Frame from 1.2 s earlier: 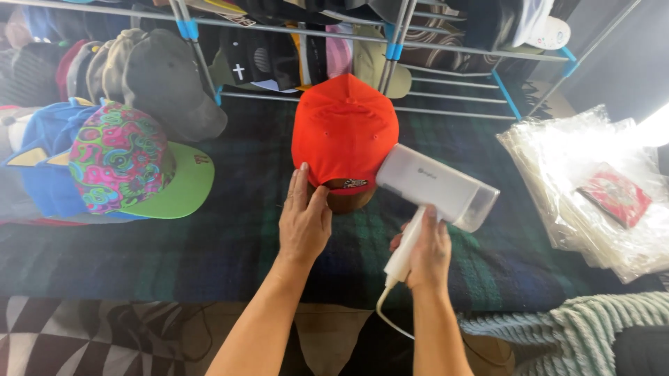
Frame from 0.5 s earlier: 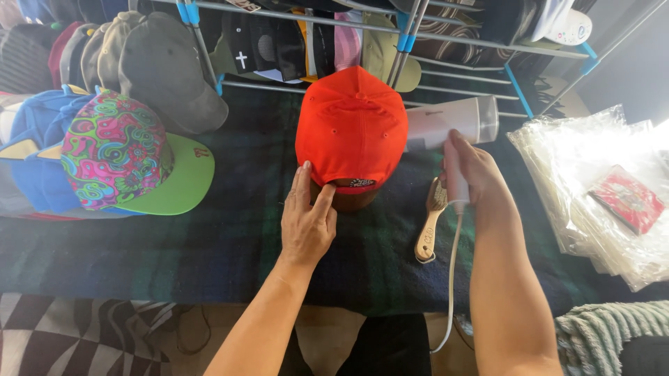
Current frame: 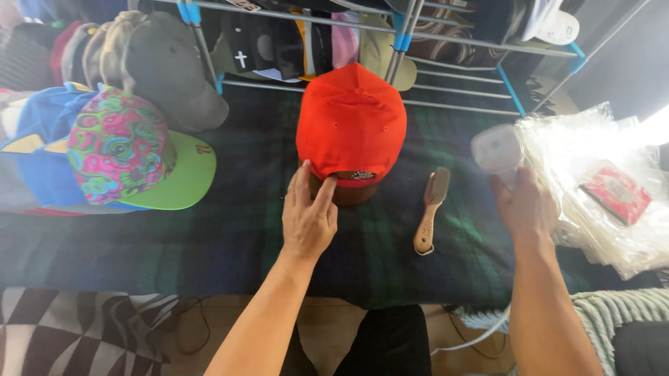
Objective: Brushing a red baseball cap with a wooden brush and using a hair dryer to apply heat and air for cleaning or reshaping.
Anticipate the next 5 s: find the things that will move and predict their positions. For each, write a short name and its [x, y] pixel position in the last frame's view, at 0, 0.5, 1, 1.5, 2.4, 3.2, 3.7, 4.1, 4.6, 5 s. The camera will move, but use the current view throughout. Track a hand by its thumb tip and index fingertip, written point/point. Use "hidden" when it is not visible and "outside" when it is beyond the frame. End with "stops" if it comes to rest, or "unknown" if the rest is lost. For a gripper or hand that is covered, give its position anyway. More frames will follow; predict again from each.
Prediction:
red baseball cap: [351, 124] [351, 124] [351, 124] [348, 126] [357, 73] [314, 217] [362, 236] [364, 244] [376, 229] [378, 253]
white hair dryer (handheld steamer): [502, 155] [484, 154] stops
left hand: [324, 195]/[333, 177] [323, 193]/[331, 177] [298, 166]/[291, 160] [297, 103]/[301, 108] [282, 75]/[287, 66] [340, 281]/[346, 284] [306, 201]/[289, 142] [296, 172]/[297, 164] [333, 282]/[336, 184] [342, 299]/[336, 254]
right hand: [495, 178]/[515, 183] [473, 178]/[496, 172] [479, 154]/[485, 146] [403, 97]/[392, 105] [425, 72]/[415, 71] [398, 192]/[393, 112] [420, 190]/[406, 117] [432, 288]/[429, 219] [442, 237]/[430, 215] [442, 246]/[425, 234]

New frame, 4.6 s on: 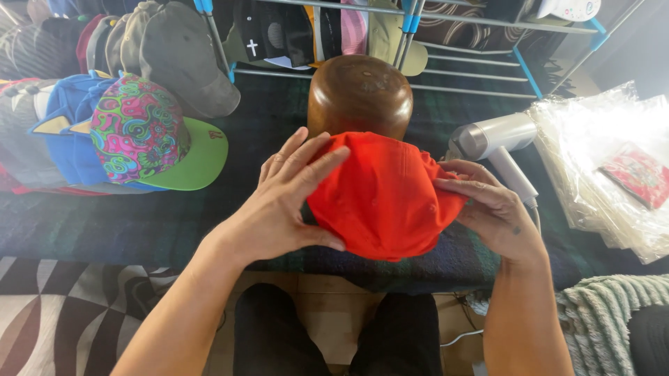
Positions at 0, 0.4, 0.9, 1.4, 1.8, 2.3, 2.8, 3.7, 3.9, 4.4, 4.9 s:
red baseball cap: [382, 195] [383, 218] [382, 227] [384, 264] [379, 239] [376, 245] [326, 252] [178, 137] [179, 138] [172, 134] [183, 141]
left hand: [341, 250]/[344, 153] [348, 263]/[344, 222] [344, 239]/[341, 239] [330, 169]/[340, 170] [314, 168]/[327, 150] [297, 202]/[307, 187] [239, 235]/[247, 235] [119, 160]/[124, 160] [114, 156]/[117, 155] [124, 150]/[121, 146] [120, 151]/[114, 144]
right hand: [450, 210]/[438, 187] [450, 217]/[432, 205] [455, 216]/[418, 211] [455, 188]/[442, 185] [437, 207]/[424, 198] [423, 220]/[411, 205] [369, 204]/[359, 187] [232, 146]/[227, 130] [223, 174]/[224, 142] [205, 86]/[167, 59] [186, 92]/[180, 88]

